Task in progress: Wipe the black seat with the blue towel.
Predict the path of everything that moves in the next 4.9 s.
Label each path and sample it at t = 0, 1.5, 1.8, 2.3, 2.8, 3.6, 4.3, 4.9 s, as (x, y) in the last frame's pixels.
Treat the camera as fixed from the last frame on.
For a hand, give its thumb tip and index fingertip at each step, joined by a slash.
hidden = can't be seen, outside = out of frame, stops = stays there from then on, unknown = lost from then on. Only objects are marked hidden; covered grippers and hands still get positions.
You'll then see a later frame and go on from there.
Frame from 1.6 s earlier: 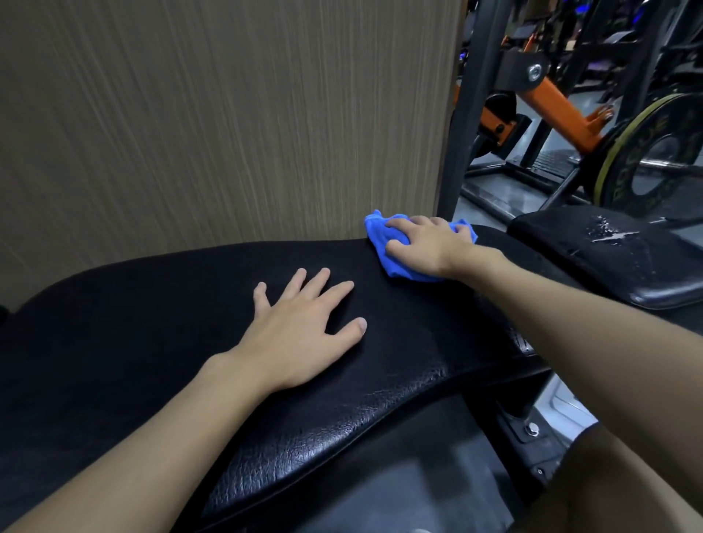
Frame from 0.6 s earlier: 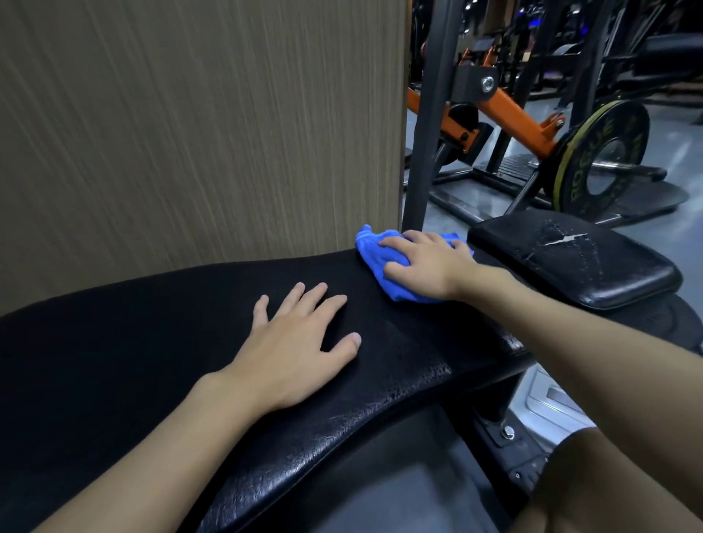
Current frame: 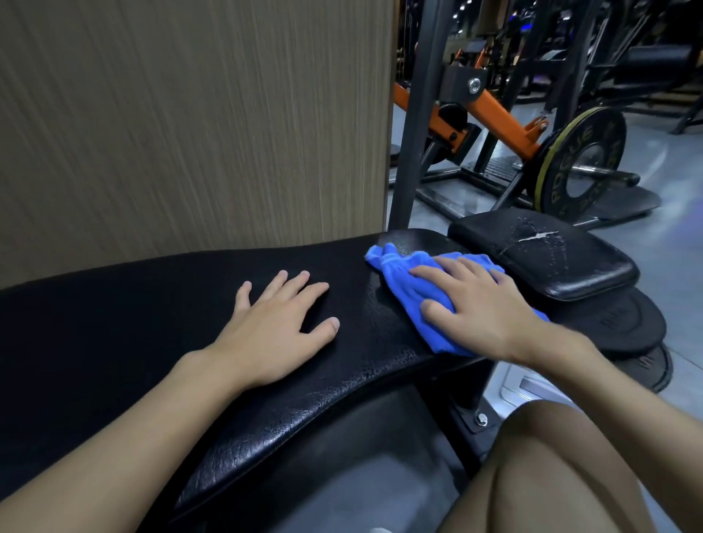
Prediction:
blue towel: (434, 297) (220, 265) (121, 278) outside (17, 337) (315, 279) (437, 273) (305, 304)
left hand: (339, 317)/(329, 280) (3, 377)/(35, 331) outside outside outside (273, 371)/(264, 325) (286, 388)/(288, 329) (9, 485)/(81, 394)
right hand: (430, 303)/(411, 270) (193, 270)/(203, 250) (83, 287)/(98, 262) outside outside (304, 287)/(293, 261) (414, 279)/(411, 255) (265, 318)/(277, 282)

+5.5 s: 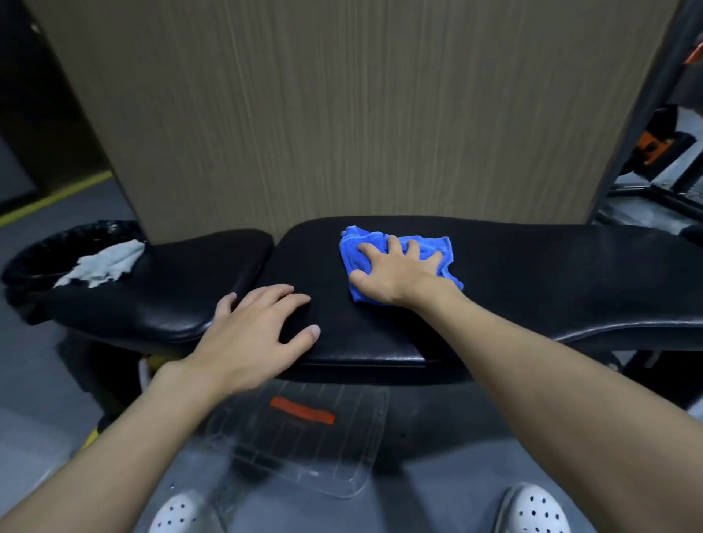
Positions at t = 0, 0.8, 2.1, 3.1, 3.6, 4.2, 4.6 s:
blue towel: (390, 260) (318, 293) outside (370, 330) (326, 320) (429, 331) (439, 336)
left hand: (317, 327)/(310, 294) (280, 345)/(255, 293) (521, 323)/(513, 294) (267, 327)/(277, 305) (233, 323)/(251, 306) (276, 328)/(299, 317) (329, 317)/(348, 317)
right hand: (357, 272)/(364, 249) (298, 303)/(290, 273) (690, 284)/(668, 261) (335, 333)/(352, 287) (247, 342)/(274, 293) (375, 370)/(408, 328) (394, 366)/(418, 328)

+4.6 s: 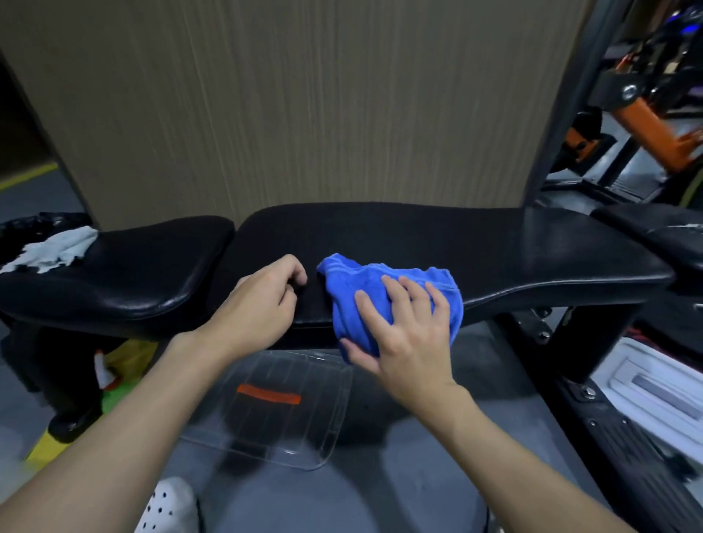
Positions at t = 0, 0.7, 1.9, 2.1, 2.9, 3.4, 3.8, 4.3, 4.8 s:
blue towel: (388, 300) (536, 276) (562, 215) (549, 214) (428, 209) (357, 207) (306, 209) (264, 225) (265, 273)
left hand: (288, 287)/(305, 285) (458, 269)/(459, 264) (460, 220)/(459, 211) (442, 219)/(444, 209) (312, 220)/(313, 211) (255, 224)/(258, 213) (218, 229)/(220, 217) (197, 239)/(198, 221) (206, 239)/(211, 234)
right hand: (349, 328)/(369, 294) (502, 287)/(520, 268) (547, 209)/(557, 202) (535, 209)/(539, 201) (407, 203)/(407, 188) (332, 202)/(334, 193) (279, 207)/(279, 198) (225, 239)/(220, 234) (232, 299)/(201, 294)

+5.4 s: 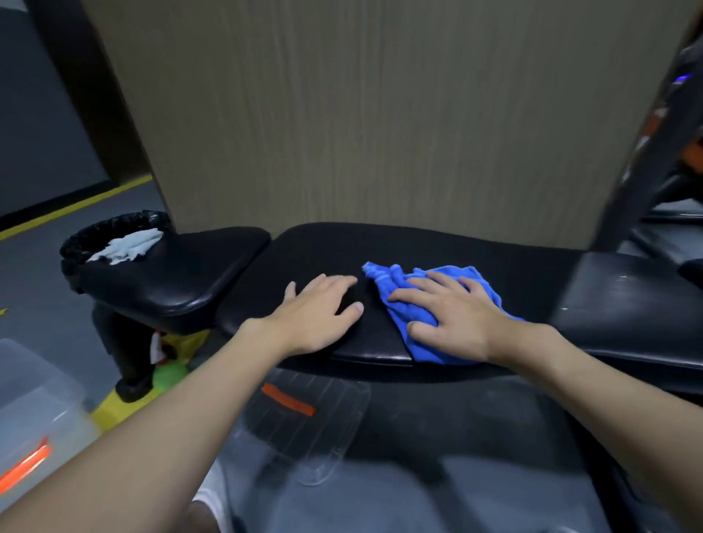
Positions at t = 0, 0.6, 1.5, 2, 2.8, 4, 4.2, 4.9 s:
blue towel: (431, 306) (645, 308) outside outside outside outside outside outside
left hand: (360, 301)/(356, 277) (594, 310)/(587, 291) (702, 293)/(689, 285) outside/(695, 278) outside outside outside outside
right hand: (415, 323)/(388, 297) (625, 318)/(609, 275) outside outside outside outside outside outside

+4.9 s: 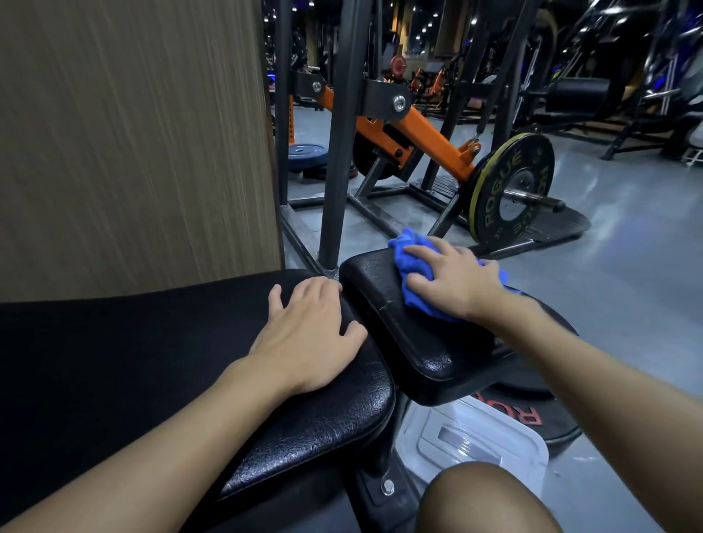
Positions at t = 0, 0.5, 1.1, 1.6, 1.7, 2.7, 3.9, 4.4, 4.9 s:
blue towel: (434, 276) (463, 283) (452, 331) (480, 340) (480, 338) (383, 257) (449, 335) (430, 324) (214, 320)
left hand: (358, 315)/(343, 287) (353, 315)/(341, 297) (352, 317)/(340, 299) (352, 318)/(344, 295) (352, 317)/(344, 294) (354, 308)/(347, 276) (346, 320)/(347, 300) (328, 329)/(332, 315) (144, 319)/(164, 336)
right hand: (408, 275)/(402, 249) (457, 277)/(448, 255) (436, 339)/(437, 305) (461, 356)/(461, 321) (474, 348)/(470, 315) (362, 248)/(360, 243) (452, 349)/(421, 319) (409, 326)/(393, 301) (197, 356)/(209, 216)

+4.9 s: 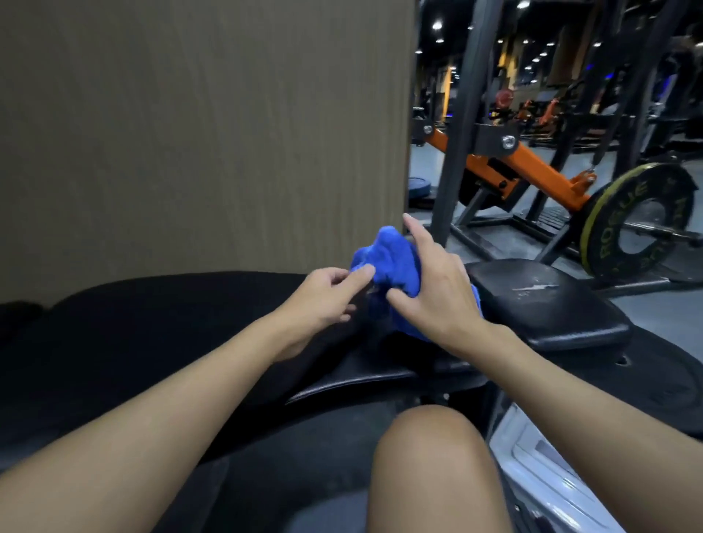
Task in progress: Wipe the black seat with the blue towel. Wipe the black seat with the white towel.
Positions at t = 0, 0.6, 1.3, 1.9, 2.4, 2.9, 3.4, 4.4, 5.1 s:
blue towel: (401, 275) (25, 289) outside outside outside outside stops
left hand: (374, 267)/(369, 284) (6, 279)/outside outside outside outside outside outside outside outside
right hand: (392, 292)/(404, 219) (3, 282)/(100, 225) outside outside outside outside outside outside outside

